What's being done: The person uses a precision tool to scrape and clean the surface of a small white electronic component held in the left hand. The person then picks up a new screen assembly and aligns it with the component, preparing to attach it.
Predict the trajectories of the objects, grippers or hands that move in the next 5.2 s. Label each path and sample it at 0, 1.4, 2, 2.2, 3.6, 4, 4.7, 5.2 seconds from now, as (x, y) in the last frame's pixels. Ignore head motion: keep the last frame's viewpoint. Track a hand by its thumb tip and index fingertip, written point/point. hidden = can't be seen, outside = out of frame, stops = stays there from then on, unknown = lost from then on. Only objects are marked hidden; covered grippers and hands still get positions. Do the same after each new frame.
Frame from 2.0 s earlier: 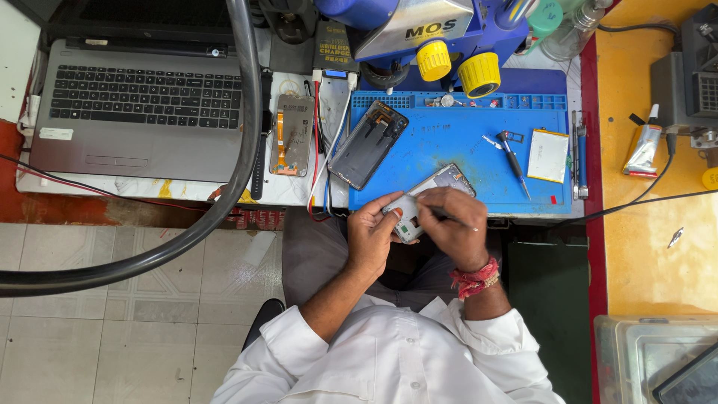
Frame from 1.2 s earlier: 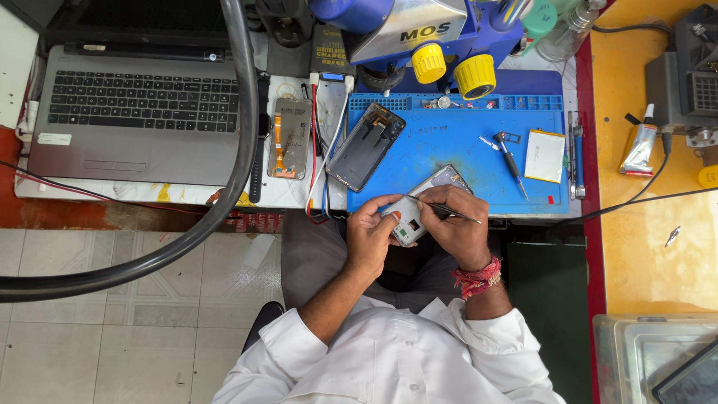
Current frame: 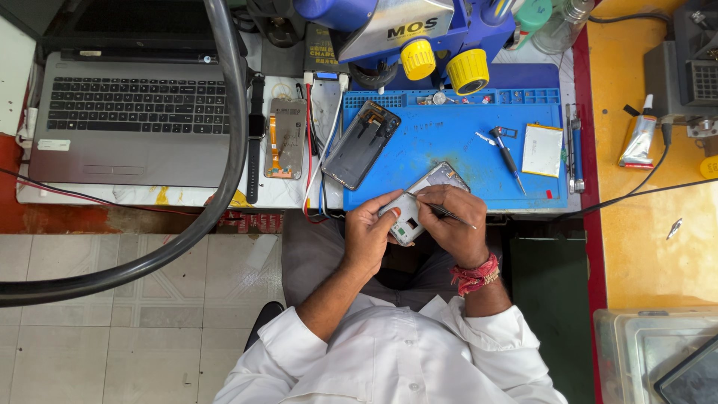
metal tweezers: (443, 211) (475, 202) (491, 210) (488, 208) stops
right hand: (421, 201)/(422, 197) (457, 182)/(462, 180) (471, 186)/(478, 186) (471, 184)/(477, 184) (470, 184)/(477, 185) (469, 185)/(477, 186) (467, 182)/(474, 184) (464, 181)/(471, 183)

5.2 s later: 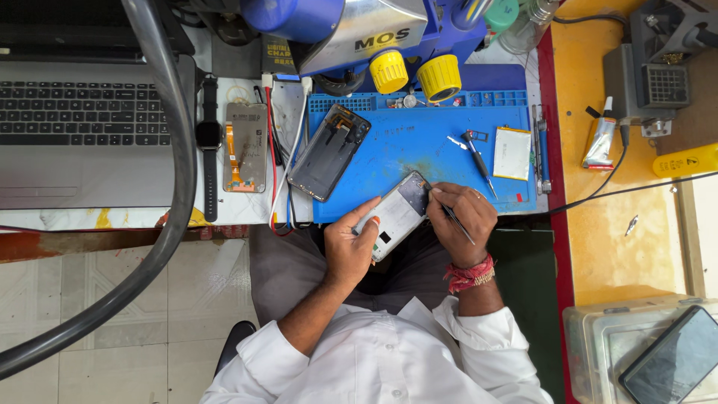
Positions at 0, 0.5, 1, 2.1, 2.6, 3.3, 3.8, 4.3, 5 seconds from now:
metal tweezers: (453, 218) (447, 215) (452, 216) (449, 214) (462, 216) (445, 209) (442, 216) stops
right hand: (432, 192)/(438, 195) (428, 193)/(432, 193) (432, 192)/(436, 194) (431, 194)/(437, 195) (438, 194)/(445, 195) (425, 186)/(429, 188) stops

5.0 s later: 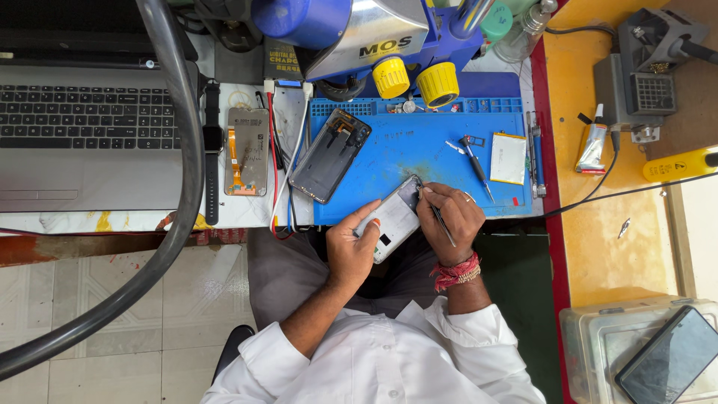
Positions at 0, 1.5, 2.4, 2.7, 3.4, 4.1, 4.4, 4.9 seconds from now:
right hand: (422, 191)/(428, 193) (419, 192)/(424, 197) (417, 193)/(423, 196) (413, 198)/(419, 200) (418, 193)/(424, 195) (411, 200)/(417, 202) stops

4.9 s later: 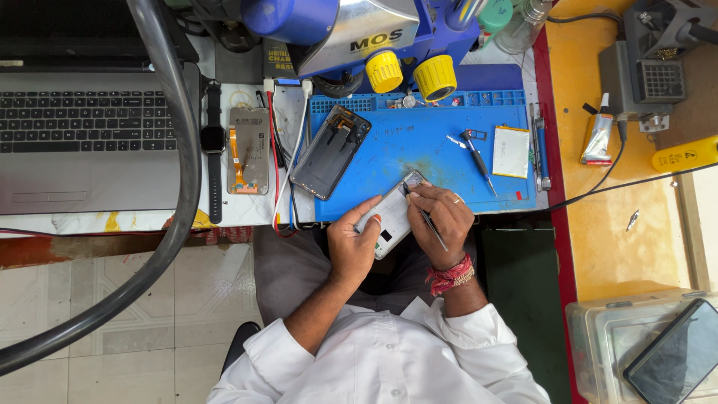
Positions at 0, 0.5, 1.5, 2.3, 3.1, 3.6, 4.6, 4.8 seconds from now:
metal tweezers: (429, 222) (419, 230) (418, 225) (423, 213) (427, 204) (428, 201) (436, 194) (435, 196)
right hand: (409, 195)/(414, 198) (397, 206)/(403, 206) (391, 215)/(395, 213) (398, 206)/(399, 200) (400, 202)/(405, 198) (402, 199)/(404, 194) (410, 193)/(413, 189) (408, 195)/(412, 191)

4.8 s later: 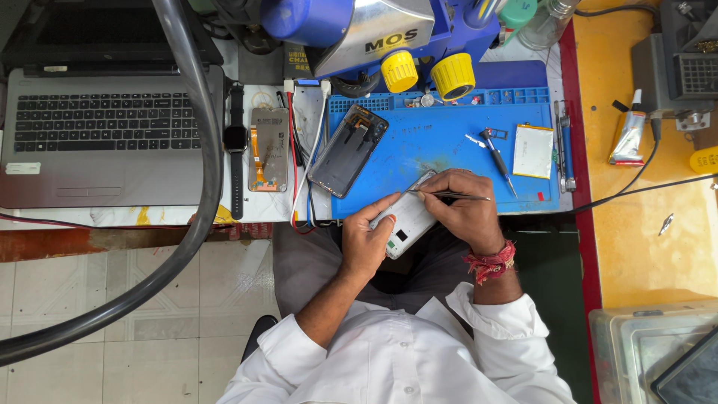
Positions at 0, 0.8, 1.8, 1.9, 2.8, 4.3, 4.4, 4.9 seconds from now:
metal tweezers: (451, 195) (450, 195) (456, 185) stops
right hand: (424, 193)/(427, 189) (426, 194)/(429, 190) (431, 186)/(434, 182) (433, 182)/(436, 178) (430, 186)/(435, 182) (435, 181)/(439, 177) stops

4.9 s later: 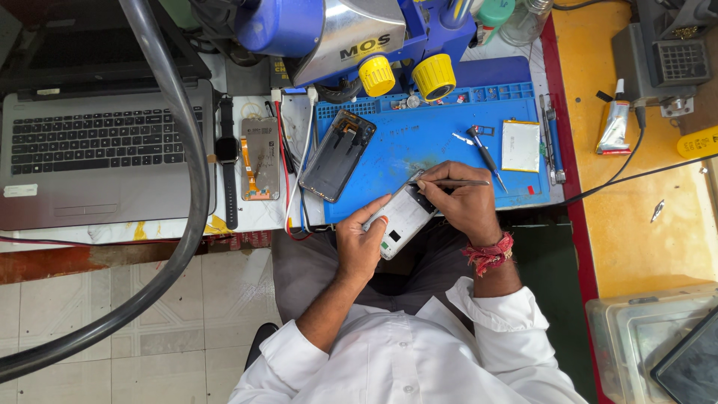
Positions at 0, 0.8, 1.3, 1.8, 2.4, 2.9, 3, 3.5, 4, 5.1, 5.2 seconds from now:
white phone mid-frame: (403, 214) (407, 213) (409, 162) (370, 226) (373, 272) (364, 250) (368, 239) (380, 235) stops
metal tweezers: (451, 183) (488, 168) (479, 180) (450, 151) stops
blue-handled precision tool: (555, 145) (555, 145) (555, 145) hidden hidden hidden hidden (412, 198) (414, 181) (406, 205) (415, 195)
left hand: (383, 219)/(390, 196) (385, 218)/(390, 196) (395, 196)/(406, 168) (376, 255)/(367, 221) (376, 281)/(388, 263) (329, 238)/(386, 240) (334, 225)/(389, 232) (353, 216)/(395, 221) (357, 218)/(398, 222) stops
right hand: (422, 182)/(424, 178) (460, 158)/(465, 155) (477, 169)/(486, 166) (536, 142)/(536, 131) (576, 138)/(578, 125) (585, 127)/(595, 128) (590, 127)/(602, 122) (385, 200)/(391, 194) (390, 183)/(399, 183) (383, 198)/(390, 192) (381, 196)/(388, 190)

